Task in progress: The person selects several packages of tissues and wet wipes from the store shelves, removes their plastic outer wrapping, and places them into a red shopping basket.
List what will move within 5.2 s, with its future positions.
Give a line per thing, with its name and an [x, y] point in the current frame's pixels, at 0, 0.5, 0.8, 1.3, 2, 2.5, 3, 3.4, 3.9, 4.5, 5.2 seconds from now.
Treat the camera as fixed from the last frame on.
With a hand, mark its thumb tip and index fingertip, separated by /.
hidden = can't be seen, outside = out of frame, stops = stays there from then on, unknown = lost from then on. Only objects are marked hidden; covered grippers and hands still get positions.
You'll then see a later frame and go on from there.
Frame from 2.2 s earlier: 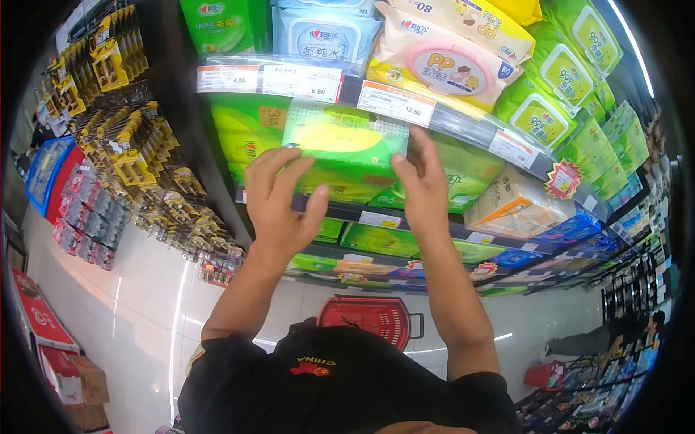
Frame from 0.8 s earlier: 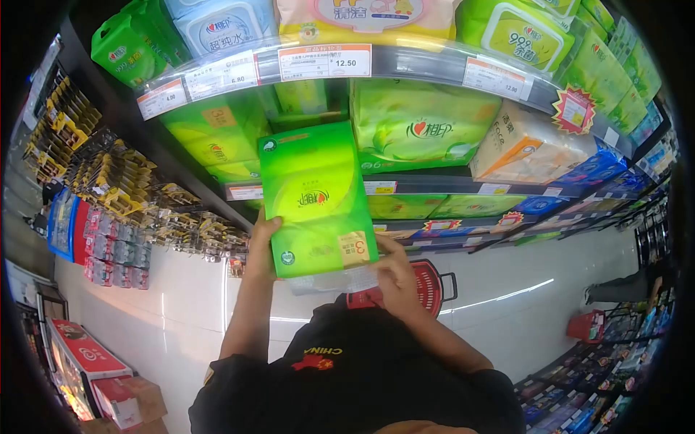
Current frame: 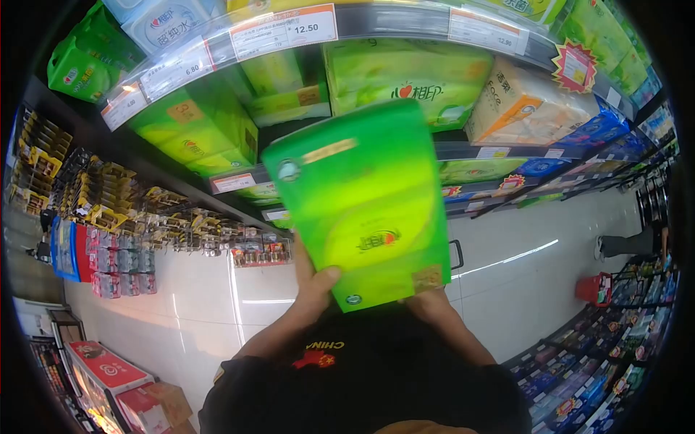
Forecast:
small green tissue pack: [364, 206] [442, 253] [438, 289] [425, 281] [419, 275] [419, 272] [412, 265] stops
large green tissue multipack: [407, 82] [407, 82] [407, 82] [407, 82] [407, 82] [407, 82] [407, 82] [407, 82] [407, 82] [413, 101] [431, 142]
left hand: [337, 267]/[316, 217] [407, 254]/[404, 235] [326, 151]/[321, 141] [333, 130]/[324, 138] [287, 133]/[273, 137] [289, 130]/[275, 135] [295, 138]/[280, 146] [323, 128]/[318, 137] [322, 55]/[313, 50] [345, 64]/[348, 67] [374, 175]/[380, 165]
right hand: [400, 292]/[393, 279] [453, 308]/[450, 320] [456, 282]/[448, 293] [446, 286]/[438, 291] [435, 266]/[431, 269] [439, 264]/[435, 265] [444, 260]/[441, 266] [442, 283]/[439, 284] [437, 288]/[434, 288] [435, 286]/[432, 286] [492, 205]/[462, 161]

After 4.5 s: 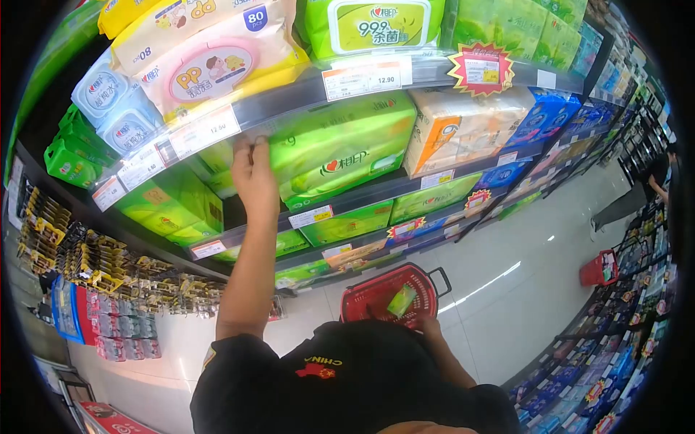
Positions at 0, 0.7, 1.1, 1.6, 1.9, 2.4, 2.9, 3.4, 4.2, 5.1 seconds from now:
large green tissue multipack: [339, 154] [355, 189] [358, 189] [369, 233] [399, 273] [433, 311] [422, 304] [392, 295] [390, 312] [400, 298]
left hand: [263, 142]/[268, 143] [290, 232]/[295, 223] [303, 254]/[303, 243] [270, 197]/[273, 202] [298, 187]/[293, 193] [309, 187]/[300, 192] [309, 186]/[303, 190] [298, 187]/[292, 190] stops
right hand: [417, 317]/[415, 317] [395, 237]/[371, 202] [404, 232]/[375, 236] [441, 290]/[407, 305] [437, 268]/[420, 293] [437, 307]/[428, 316] [419, 306]/[414, 312] [384, 304]/[381, 310] [382, 333]/[382, 333] [390, 307]/[389, 315]

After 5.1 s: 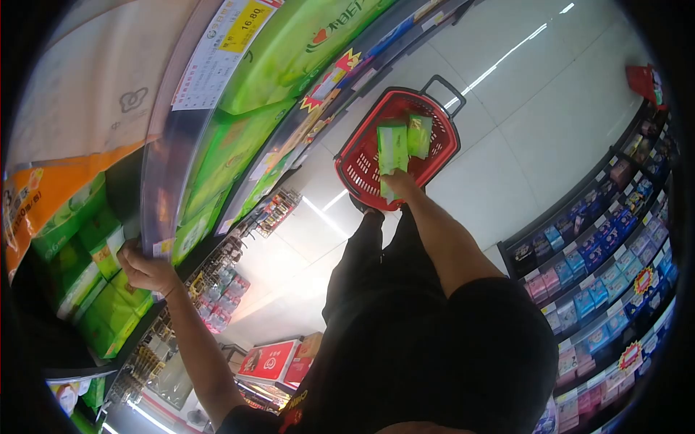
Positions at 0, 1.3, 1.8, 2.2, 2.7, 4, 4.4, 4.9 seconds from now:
beige and orange tissue multipack: [81, 103] [81, 103] hidden hidden hidden [379, 234] [422, 201] [407, 176]
left hand: [125, 252]/[135, 240] [123, 269]/[134, 275] [124, 283]/[134, 290] [124, 285]/[134, 292] [124, 287]/[134, 294] [127, 269]/[138, 273] [129, 255]/[139, 257] [128, 255]/[136, 247]
right hand: [381, 176]/[387, 182] [48, 317]/[57, 164] unknown

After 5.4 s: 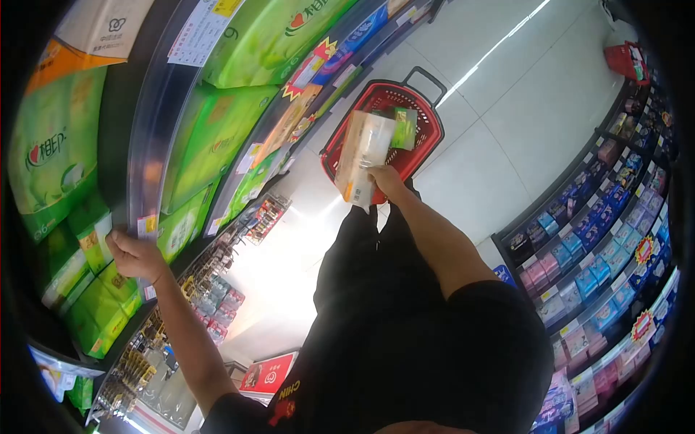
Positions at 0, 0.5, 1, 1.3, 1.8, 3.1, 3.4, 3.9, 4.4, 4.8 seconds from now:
beige and orange tissue multipack: [365, 156] [387, 162] [373, 161] [367, 152] [376, 152] [374, 152] [374, 152] [374, 152] [365, 150] [369, 142]
red shopping basket: [382, 141] [382, 141] [382, 141] [382, 141] [382, 141] [384, 139] [385, 137] [375, 149] [356, 172] [362, 167]
left hand: [114, 232]/[123, 227] [114, 234]/[124, 227] [114, 234]/[123, 227] [115, 232]/[123, 226] [114, 233]/[121, 225] [121, 234]/[102, 240] [115, 232]/[108, 236] [113, 240]/[124, 242] [116, 257]/[124, 261] [117, 261]/[123, 263]
right hand: [368, 169]/[370, 180] [382, 174]/[382, 184] [368, 173]/[366, 182] [372, 174]/[371, 179] [384, 176]/[384, 181] [437, 128]/[444, 129] [441, 125]/[446, 129] [394, 155]/[398, 157] [316, 256]/[321, 233] [334, 227]/[340, 220]

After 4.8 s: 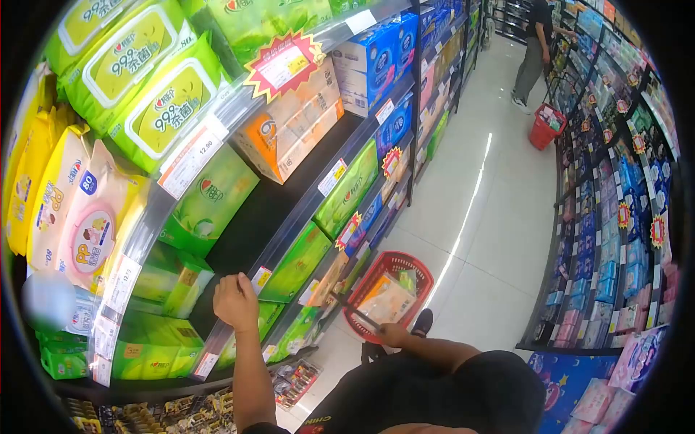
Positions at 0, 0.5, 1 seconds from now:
left hand: [241, 275]/[240, 284] [357, 303]/[351, 301] [362, 321]/[354, 322]

